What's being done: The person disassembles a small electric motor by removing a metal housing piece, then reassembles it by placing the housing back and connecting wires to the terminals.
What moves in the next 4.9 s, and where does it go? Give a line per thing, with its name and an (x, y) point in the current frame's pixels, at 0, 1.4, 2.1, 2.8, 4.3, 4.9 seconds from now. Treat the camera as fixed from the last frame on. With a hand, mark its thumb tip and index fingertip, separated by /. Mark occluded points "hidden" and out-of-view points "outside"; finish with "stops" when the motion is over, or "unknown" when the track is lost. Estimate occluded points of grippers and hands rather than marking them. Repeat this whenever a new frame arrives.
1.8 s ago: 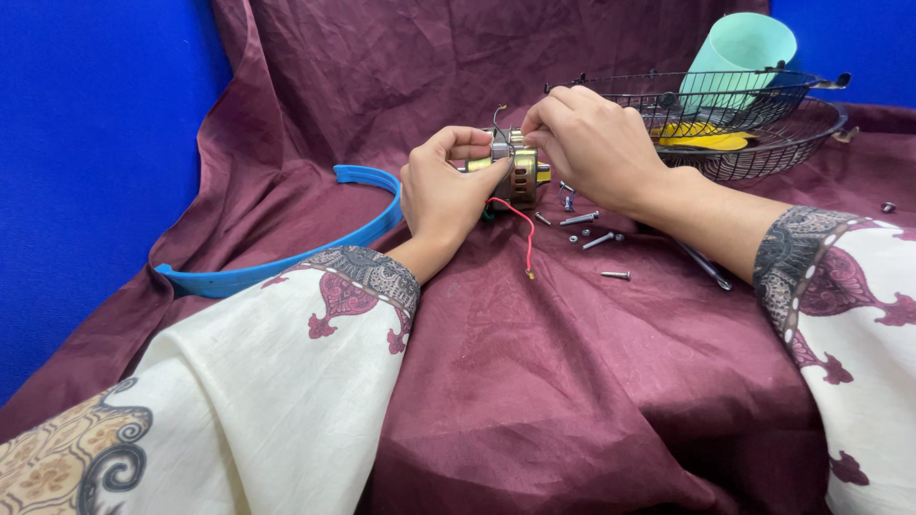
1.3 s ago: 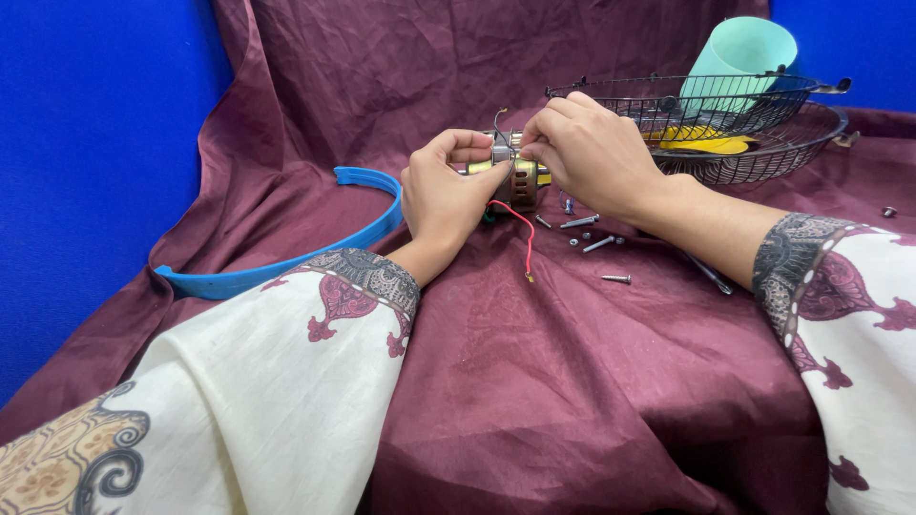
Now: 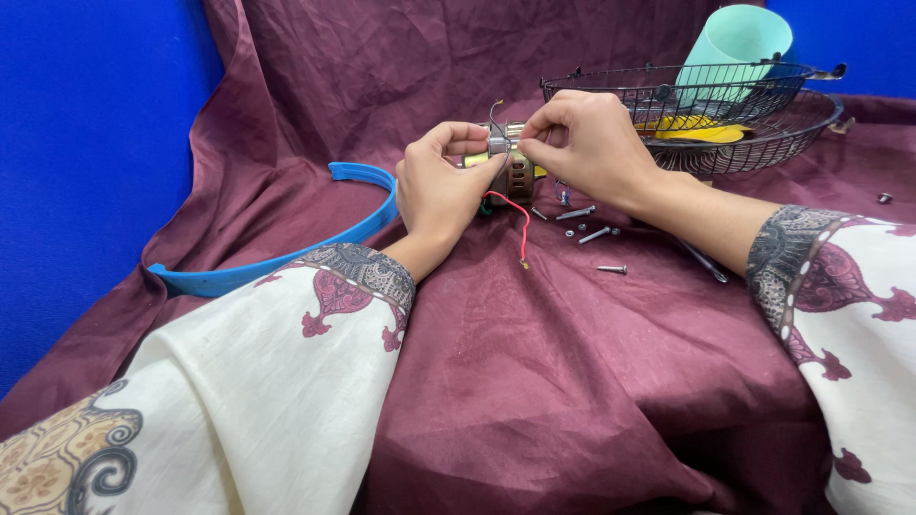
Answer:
right hand: (526, 145)/(527, 133) (531, 128)/(531, 123) (522, 186)/(522, 180) (541, 140)/(537, 136) (525, 139)/(514, 124) (531, 132)/(551, 86)

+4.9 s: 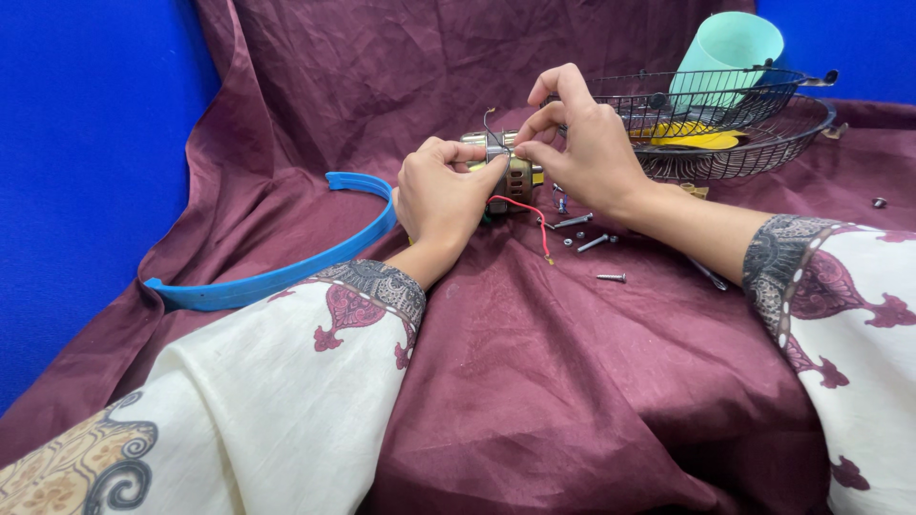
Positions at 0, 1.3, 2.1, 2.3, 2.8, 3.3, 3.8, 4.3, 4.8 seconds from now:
left hand: (503, 156)/(483, 150) (500, 159)/(484, 151) (496, 145)/(484, 143) (473, 147)/(483, 131) (477, 154)/(514, 147) (478, 167)/(536, 126) (465, 160)/(479, 141) (510, 209)/(504, 121) (493, 150)/(520, 126)
right hand: (523, 145)/(542, 101) (512, 153)/(515, 118) (530, 147)/(530, 137) (528, 146)/(530, 133) (541, 135)/(534, 125) (543, 143)/(542, 137) (538, 142)/(537, 130) (535, 142)/(532, 133) (533, 146)/(528, 134)

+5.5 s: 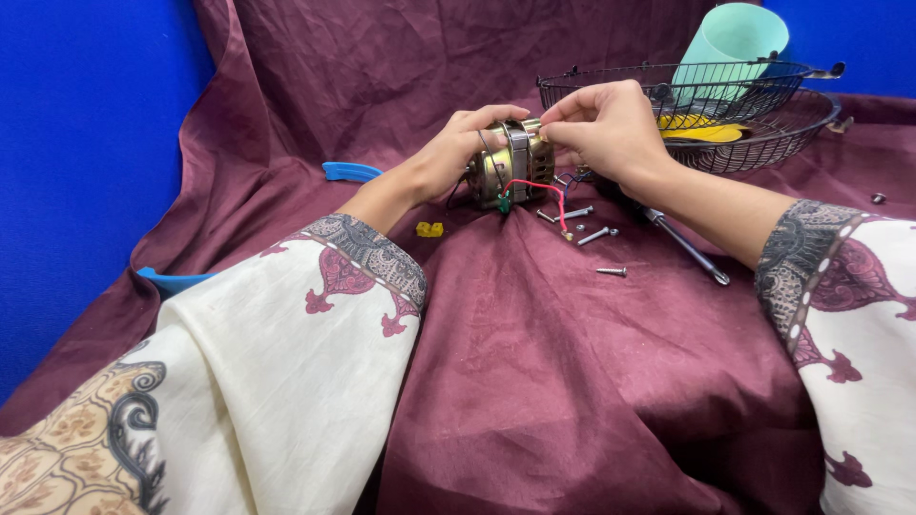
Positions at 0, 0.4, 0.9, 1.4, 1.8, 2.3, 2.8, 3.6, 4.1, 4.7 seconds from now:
right hand: (548, 131)/(544, 123) (543, 132)/(538, 125) (538, 138)/(535, 128) (537, 137)/(538, 122) (539, 127)/(541, 116) (538, 125)/(547, 113) (544, 133)/(558, 107) (556, 133)/(543, 113) (541, 131)/(536, 107) (537, 128)/(543, 104)

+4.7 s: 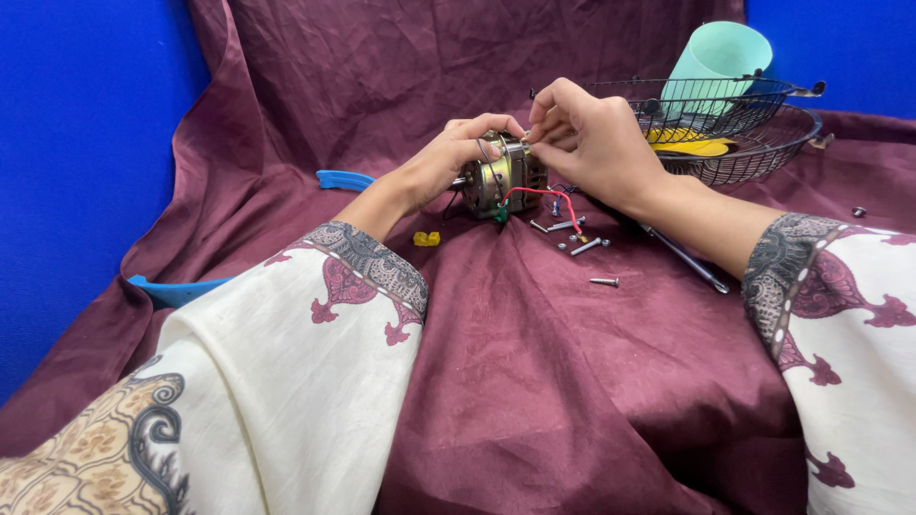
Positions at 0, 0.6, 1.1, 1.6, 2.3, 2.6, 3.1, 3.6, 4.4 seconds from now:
right hand: (529, 141)/(535, 118) (535, 142)/(542, 112) (537, 140)/(543, 114) (536, 158)/(537, 141) (537, 149)/(543, 120) (536, 142)/(543, 105) (539, 143)/(549, 106) (539, 141)/(564, 108) (537, 144)/(552, 102)

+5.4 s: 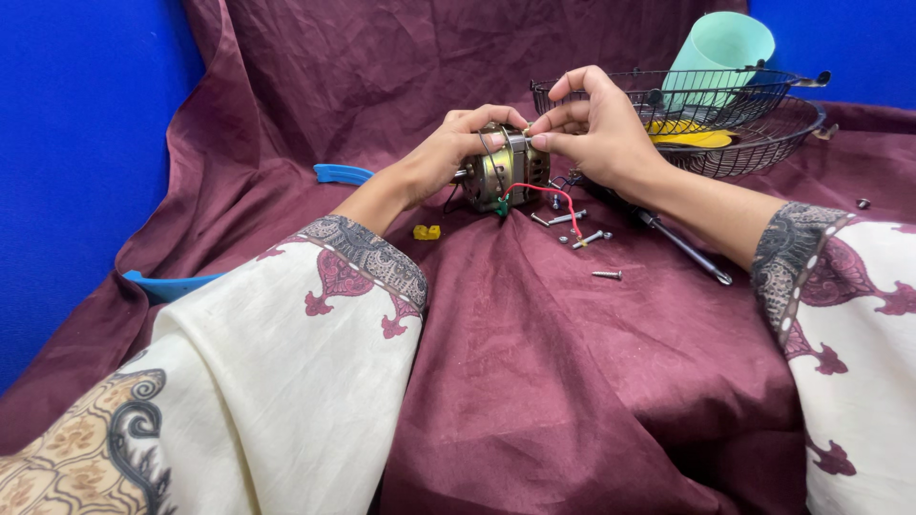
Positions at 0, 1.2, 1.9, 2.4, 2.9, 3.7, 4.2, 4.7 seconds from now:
right hand: (540, 138)/(556, 95) (540, 135)/(568, 88) (531, 141)/(545, 100) (532, 144)/(544, 103) (538, 138)/(552, 101) (541, 139)/(547, 105) (538, 139)/(530, 106) (541, 148)/(530, 136)

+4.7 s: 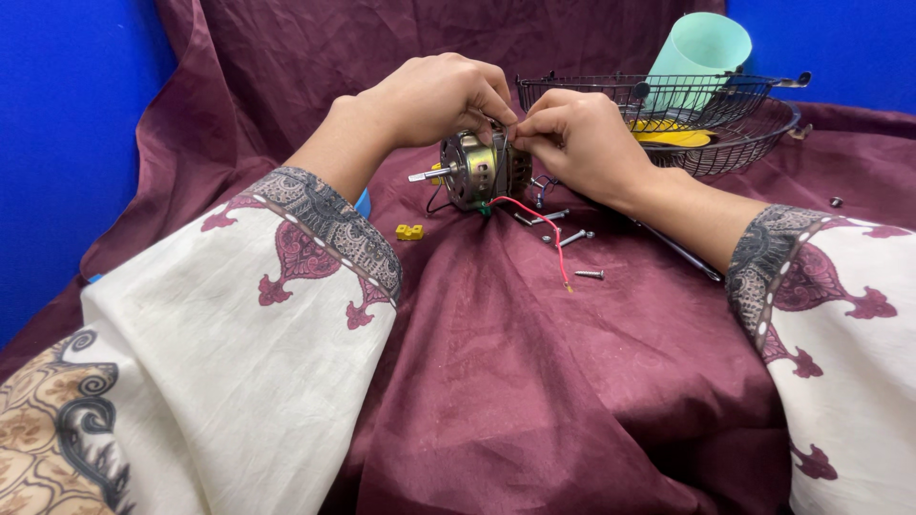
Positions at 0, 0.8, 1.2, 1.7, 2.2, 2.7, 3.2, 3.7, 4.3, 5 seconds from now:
small brass-colored electric motor with wires: (485, 169) (486, 166) (486, 159) (484, 158) (491, 161) (476, 137) (478, 151) (479, 153) stops
left hand: (490, 142)/(512, 125) (491, 139)/(513, 127) (493, 139)/(516, 124) (499, 139)/(519, 94) (504, 135)/(488, 124) (507, 146)/(459, 104) (511, 145)/(464, 118) (460, 152)/(495, 100) (469, 144)/(505, 120) (473, 139)/(501, 115)
right hand: (525, 142)/(514, 130) (526, 140)/(525, 128) (529, 130)/(532, 124) (531, 122)/(530, 130) (529, 121)/(530, 126) (520, 85)/(518, 93) (527, 100)/(525, 111) (529, 111)/(526, 121) (518, 126)/(516, 132) (522, 120)/(521, 132)

